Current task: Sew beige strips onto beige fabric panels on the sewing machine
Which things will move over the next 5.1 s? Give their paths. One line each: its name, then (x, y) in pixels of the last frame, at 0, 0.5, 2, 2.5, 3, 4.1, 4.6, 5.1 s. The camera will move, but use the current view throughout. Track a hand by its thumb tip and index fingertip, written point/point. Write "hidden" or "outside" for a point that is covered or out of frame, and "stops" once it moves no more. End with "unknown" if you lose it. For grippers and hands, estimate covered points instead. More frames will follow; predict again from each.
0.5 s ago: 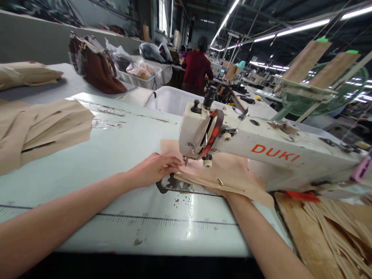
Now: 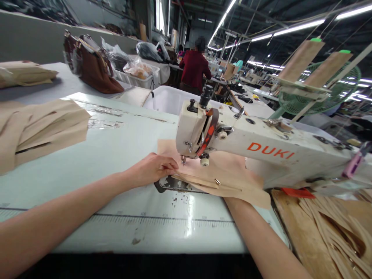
beige fabric panel with sewn zipper pocket: (215, 174) (215, 176) (214, 166) (212, 166) (213, 166) (214, 166) (210, 168) (222, 227)
left hand: (174, 170)/(177, 172) (173, 184)/(178, 183) (176, 191)/(187, 168) (177, 191)/(187, 168) (176, 190)/(188, 171) (174, 188)/(184, 167) (174, 185)/(185, 170) unknown

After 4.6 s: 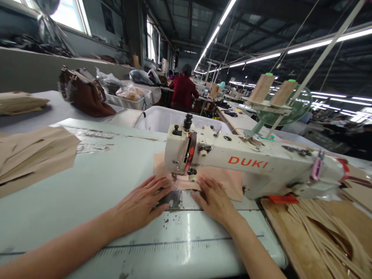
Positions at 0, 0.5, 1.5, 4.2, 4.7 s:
beige fabric panel with sewn zipper pocket: (201, 183) (215, 245) (207, 258) (203, 203) (202, 199)
right hand: (196, 195)/(195, 183) (191, 263)/(181, 265) outside (181, 219)/(174, 230) (173, 220)/(173, 212)

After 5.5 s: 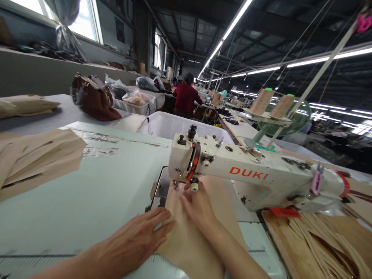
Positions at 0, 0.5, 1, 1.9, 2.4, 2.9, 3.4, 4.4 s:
beige fabric panel with sewn zipper pocket: (206, 221) (204, 206) (204, 199) (205, 195) (199, 197) (196, 242) (195, 232) (199, 224)
left hand: (165, 231)/(179, 228) (166, 221)/(183, 210) (166, 210)/(182, 198) (169, 208)/(183, 190) (172, 208)/(181, 193) (168, 210)/(175, 195) (165, 216)/(179, 197) (166, 211)/(178, 193)
right hand: (184, 195)/(182, 191) (186, 205)/(175, 197) (186, 197)/(175, 192) (187, 196)/(178, 189) (191, 192)/(190, 183) (195, 211)/(198, 208) (182, 206)/(180, 189) (182, 201)/(180, 186)

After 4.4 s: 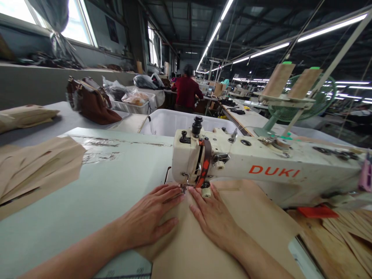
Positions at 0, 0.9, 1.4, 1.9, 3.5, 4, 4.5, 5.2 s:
beige fabric panel with sewn zipper pocket: (215, 232) (213, 264) (206, 273) (204, 274) hidden outside outside outside
pink thread snips: (366, 174) (366, 174) (363, 165) (359, 167) outside outside outside outside
left hand: (176, 221)/(187, 197) (150, 252)/(172, 226) (156, 224)/(165, 225) (157, 220)/(160, 224) unknown
right hand: (193, 206)/(189, 189) (333, 191)/(355, 183) (354, 170)/outside (352, 162)/(357, 173) outside/(362, 201) (365, 181)/(356, 185) outside/(366, 194) outside/(206, 251)

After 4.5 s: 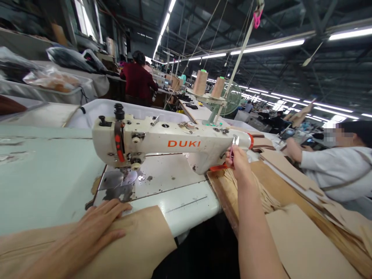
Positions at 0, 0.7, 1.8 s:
beige fabric panel with sewn zipper pocket: (99, 248) outside outside
left hand: (122, 225)/(126, 213) (110, 230)/(106, 237) outside
right hand: (231, 142)/(228, 151) (125, 233)/(133, 209) outside

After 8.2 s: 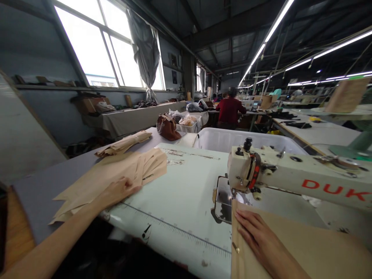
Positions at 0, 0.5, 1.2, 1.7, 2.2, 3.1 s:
rectangular beige fabric panel: (291, 246) (303, 265) outside outside outside outside
beige zipper strip: (235, 240) (235, 246) hidden hidden (245, 260) (244, 261)
beige fabric panel with slit: (108, 180) (113, 188) (221, 246) (219, 240) (217, 239) (216, 236)
left hand: (138, 186)/(131, 188) (128, 171)/(134, 178) (227, 225)/(223, 202) (234, 211)/(236, 205) (231, 221)/(234, 204) (231, 227)/(237, 213)
right hand: (241, 228)/(233, 215) (241, 230)/(233, 215) (246, 238)/(233, 218) (243, 243)/(232, 225) (247, 240)/(234, 224) (248, 237)/(235, 222)

